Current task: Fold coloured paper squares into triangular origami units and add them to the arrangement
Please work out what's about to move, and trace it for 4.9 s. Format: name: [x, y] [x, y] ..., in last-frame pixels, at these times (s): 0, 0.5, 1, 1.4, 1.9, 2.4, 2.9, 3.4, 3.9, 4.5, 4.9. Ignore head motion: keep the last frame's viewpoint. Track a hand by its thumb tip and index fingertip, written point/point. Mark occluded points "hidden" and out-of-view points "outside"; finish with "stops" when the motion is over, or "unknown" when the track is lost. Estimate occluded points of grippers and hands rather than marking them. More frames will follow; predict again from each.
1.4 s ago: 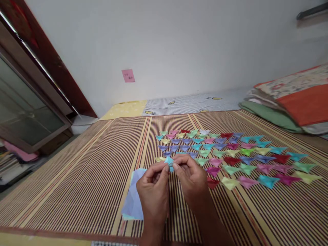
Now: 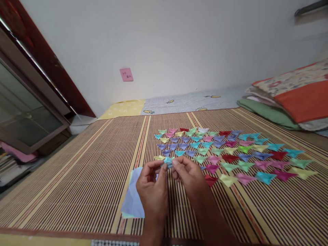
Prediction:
light blue origami paper: [169, 162] [167, 162] [168, 163] [170, 165] [171, 165] [172, 166] stops
left hand: [167, 163]/[163, 163] [165, 162]/[159, 161] [167, 163]/[164, 159] [168, 164]/[167, 161] [169, 164]/[171, 162] [171, 165]/[173, 164] [173, 167]/[176, 166] [171, 167]/[174, 165] [172, 166]/[174, 165] [172, 167]/[173, 164] [172, 169]/[177, 166]
right hand: [172, 160]/[173, 167] [176, 160]/[176, 161] [176, 164]/[171, 166] [172, 164]/[173, 170] [174, 163]/[175, 172] [177, 163]/[179, 172] [179, 165]/[180, 170] [177, 165]/[180, 174] [177, 166]/[180, 172] [175, 167]/[178, 176] [177, 168]/[183, 178]

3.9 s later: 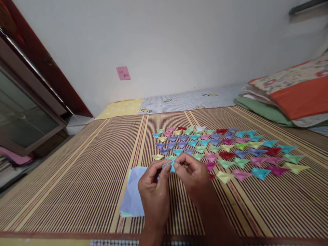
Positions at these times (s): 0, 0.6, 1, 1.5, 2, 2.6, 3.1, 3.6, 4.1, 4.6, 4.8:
light blue origami paper: [171, 165] [170, 165] [170, 166] [163, 166] [166, 167] [167, 166] [165, 166] stops
left hand: [169, 165]/[172, 163] [169, 165]/[171, 162] [170, 167]/[174, 164] [166, 163]/[165, 162] [168, 165]/[169, 162] [171, 167]/[169, 161] [168, 167]/[167, 162] [168, 165]/[167, 163] [166, 161]/[164, 157] [171, 166]/[171, 175] [171, 166]/[169, 174]
right hand: [175, 164]/[177, 170] [173, 166]/[175, 174] [175, 166]/[180, 175] [171, 166]/[173, 170] [169, 165]/[168, 164] [171, 162]/[169, 158] [170, 165]/[169, 170] [168, 164]/[172, 163] [170, 162]/[172, 167] [167, 165]/[169, 169] [168, 164]/[169, 168]

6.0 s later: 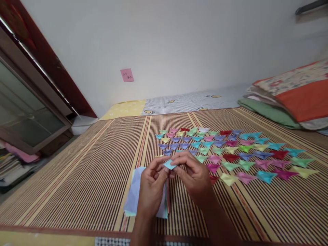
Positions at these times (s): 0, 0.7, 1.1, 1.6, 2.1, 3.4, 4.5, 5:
light blue origami paper: [170, 164] [166, 161] [168, 160] [168, 161] [167, 161] [168, 162] [175, 166] [183, 220]
left hand: [172, 167]/[172, 160] [164, 162]/[166, 157] [166, 162]/[166, 159] [170, 164]/[167, 161] [168, 163]/[162, 160] [168, 163]/[164, 161] [173, 168]/[174, 165] [188, 222]/[177, 209]
right hand: [175, 165]/[171, 167] [171, 165]/[166, 164] [171, 163]/[170, 166] [172, 163]/[172, 167] [172, 164]/[171, 167] [171, 162]/[173, 167] [178, 165]/[181, 172] [196, 225]/[198, 240]

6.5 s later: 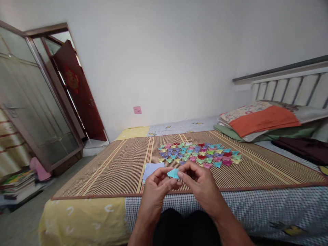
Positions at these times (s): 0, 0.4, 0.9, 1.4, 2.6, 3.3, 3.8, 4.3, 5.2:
light blue origami paper: [174, 174] [168, 176] [174, 172] [172, 169] [173, 175] [179, 178] [179, 181] [178, 178] [176, 178]
left hand: [178, 176]/[175, 170] [175, 176]/[173, 180] [173, 170]/[174, 172] [173, 168]/[174, 169] [173, 172]/[172, 174] [176, 173]/[171, 176] [178, 174]/[176, 172] [179, 173]/[177, 176] [171, 172]/[172, 179]
right hand: [177, 171]/[179, 177] [175, 174]/[174, 180] [177, 170]/[180, 176] [174, 168]/[177, 173] [181, 168]/[182, 173] [182, 173]/[180, 178] [180, 168]/[179, 172] [184, 175]/[184, 183] [184, 176]/[181, 182]

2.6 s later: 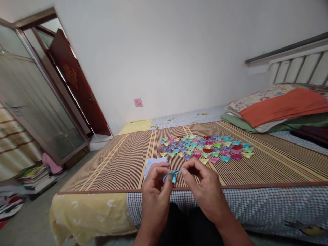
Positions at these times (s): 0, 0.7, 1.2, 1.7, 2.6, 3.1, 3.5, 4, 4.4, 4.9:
light blue origami paper: [173, 176] [180, 179] [180, 182] [179, 179] [177, 179] [178, 180] [177, 183] [176, 182] stops
left hand: [172, 173]/[171, 175] [177, 174]/[171, 176] [179, 174]/[177, 171] [180, 173]/[178, 176] [171, 172]/[172, 180] [180, 179]/[180, 184] [176, 179]/[180, 186] [175, 178]/[178, 187] [175, 177]/[175, 185] [173, 178]/[175, 187]
right hand: [183, 168]/[183, 174] [183, 173]/[181, 178] [181, 168]/[180, 172] [187, 175]/[186, 184] [186, 176]/[182, 184] [185, 176]/[182, 184] [181, 177]/[177, 184] stops

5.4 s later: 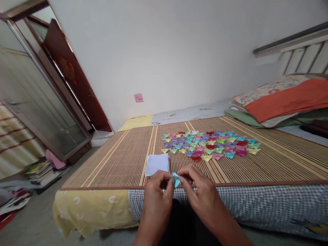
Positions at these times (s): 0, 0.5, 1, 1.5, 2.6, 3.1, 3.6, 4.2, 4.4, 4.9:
light blue origami paper: [176, 180] [176, 179] [175, 176] [174, 176] [178, 177] [182, 179] [182, 180] [186, 181] stops
left hand: [174, 177]/[177, 184] [173, 179]/[180, 186] [171, 175]/[176, 180] [170, 176]/[177, 181] [171, 175]/[178, 180] [177, 179]/[182, 183] [176, 180]/[184, 181] [180, 181]/[186, 185] stops
right hand: [182, 177]/[177, 179] [182, 176]/[181, 183] [186, 174]/[185, 182] [183, 178]/[176, 184] [188, 180]/[184, 189] [191, 179]/[189, 186] [196, 182]/[189, 189] [202, 184]/[194, 193] [200, 185]/[193, 193] [194, 183]/[193, 189]

